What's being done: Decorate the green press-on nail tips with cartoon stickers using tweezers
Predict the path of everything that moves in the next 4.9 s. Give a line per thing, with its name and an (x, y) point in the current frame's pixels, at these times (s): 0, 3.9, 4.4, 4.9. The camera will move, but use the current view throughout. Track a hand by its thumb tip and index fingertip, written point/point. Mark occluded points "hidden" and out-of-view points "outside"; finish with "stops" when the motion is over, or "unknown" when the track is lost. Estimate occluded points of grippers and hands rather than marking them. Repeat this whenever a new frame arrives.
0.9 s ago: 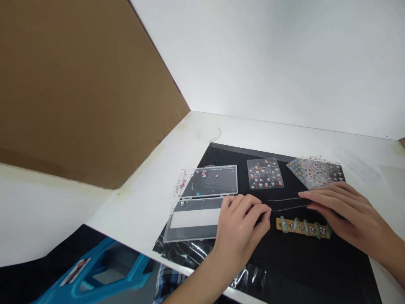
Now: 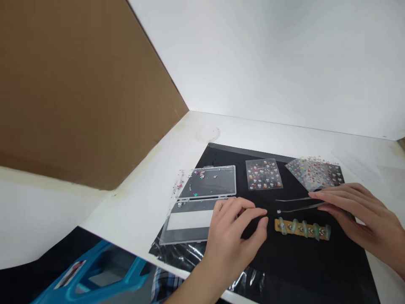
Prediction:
curved metal tweezers: (309, 203) hidden hidden (335, 215)
small cartoon sticker: (278, 211) hidden hidden (304, 220)
left hand: (260, 213)/(265, 214) (247, 237)/(255, 231) stops

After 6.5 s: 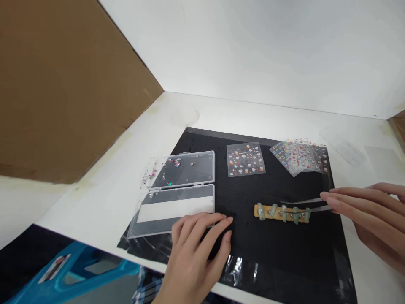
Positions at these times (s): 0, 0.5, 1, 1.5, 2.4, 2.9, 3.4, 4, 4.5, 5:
right hand: (352, 209)/(333, 200) (355, 206)/(336, 194) (353, 205)/(333, 196) (353, 211)/(333, 197) (355, 214)/(332, 204) (352, 210)/(333, 198) (352, 211)/(331, 199) (358, 213)/(338, 198) (359, 214)/(335, 201) unknown

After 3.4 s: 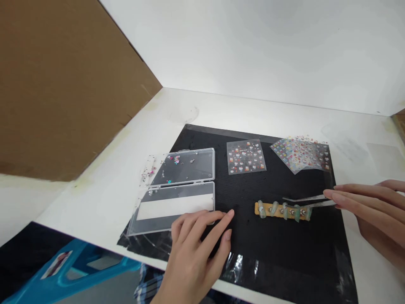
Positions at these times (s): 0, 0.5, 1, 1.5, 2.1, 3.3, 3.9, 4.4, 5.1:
curved metal tweezers: (318, 201) (317, 202) (319, 203) (320, 204) (320, 206) (341, 173) (358, 162) (359, 159) (362, 157)

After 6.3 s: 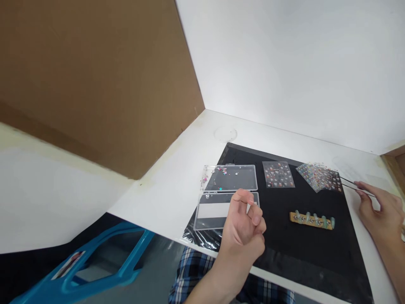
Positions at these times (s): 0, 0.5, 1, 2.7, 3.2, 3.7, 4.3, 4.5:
clear cartoon sticker sheet: (278, 175) (278, 175) (278, 175) (278, 175) (278, 175) (278, 175) (290, 174) (298, 176)
clear hinged plastic case: (229, 193) (229, 193) (229, 193) (229, 193) (229, 193) (229, 193) (212, 171) (213, 168)
left hand: (260, 242)/(250, 205) (251, 236)/(244, 205) (235, 217)/(237, 208) (229, 210)/(216, 196) unknown
right hand: (360, 192)/(357, 187) (359, 191)/(356, 186) (358, 192)/(355, 186) (254, 215)/(261, 188) (245, 251)/(254, 207) (251, 237)/(241, 218) (292, 181)/(293, 155) (300, 187)/(309, 158)

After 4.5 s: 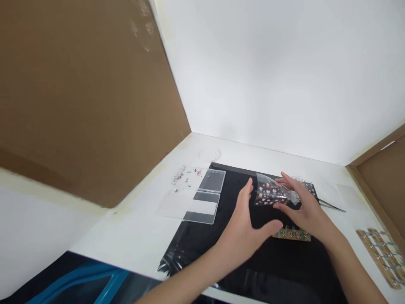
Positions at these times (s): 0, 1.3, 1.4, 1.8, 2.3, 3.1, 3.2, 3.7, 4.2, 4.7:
clear cartoon sticker sheet: (273, 191) (271, 192) (272, 190) (269, 188) (270, 190) (276, 195) (276, 195) (273, 196) (273, 202) (270, 209)
left hand: (276, 224)/(251, 184) (282, 211)/(271, 204) (279, 205)/(268, 198) (279, 199)/(265, 195) (280, 201)/(266, 197) (283, 213)/(273, 207) (283, 215)/(274, 206) (283, 216)/(278, 209) (286, 224)/(281, 219) (286, 223)/(280, 222)
right hand: (277, 201)/(281, 173) (289, 211)/(286, 198) (311, 211)/(301, 195) (378, 205)/(354, 195) (346, 212)/(332, 200) (294, 219)/(292, 202) (295, 219)/(290, 204) (292, 220)/(286, 208) (288, 217)/(281, 210) (284, 217)/(277, 214)

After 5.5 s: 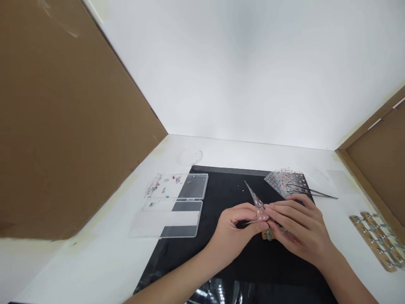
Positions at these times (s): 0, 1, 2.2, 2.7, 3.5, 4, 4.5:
curved metal tweezers: (313, 193) (313, 193) (313, 193) (313, 193) (313, 193) (311, 190) (280, 200)
clear cartoon sticker sheet: (258, 205) (258, 201) (265, 197) (235, 190) (224, 177) stops
small cartoon sticker: hidden hidden (271, 213) (273, 207) (266, 213) (259, 206) (254, 202)
left hand: (271, 224)/(270, 221) (268, 220)/(266, 223) (266, 213)/(263, 217) (257, 209)/(239, 179) (270, 216)/(264, 215) (261, 206)/(257, 203) (257, 202)/(254, 199)
right hand: (271, 216)/(264, 214) (272, 215)/(266, 219) (277, 210)/(273, 216) (276, 207)/(272, 209) (273, 213)/(265, 217) (307, 187)/(308, 187) (288, 201)/(278, 191)

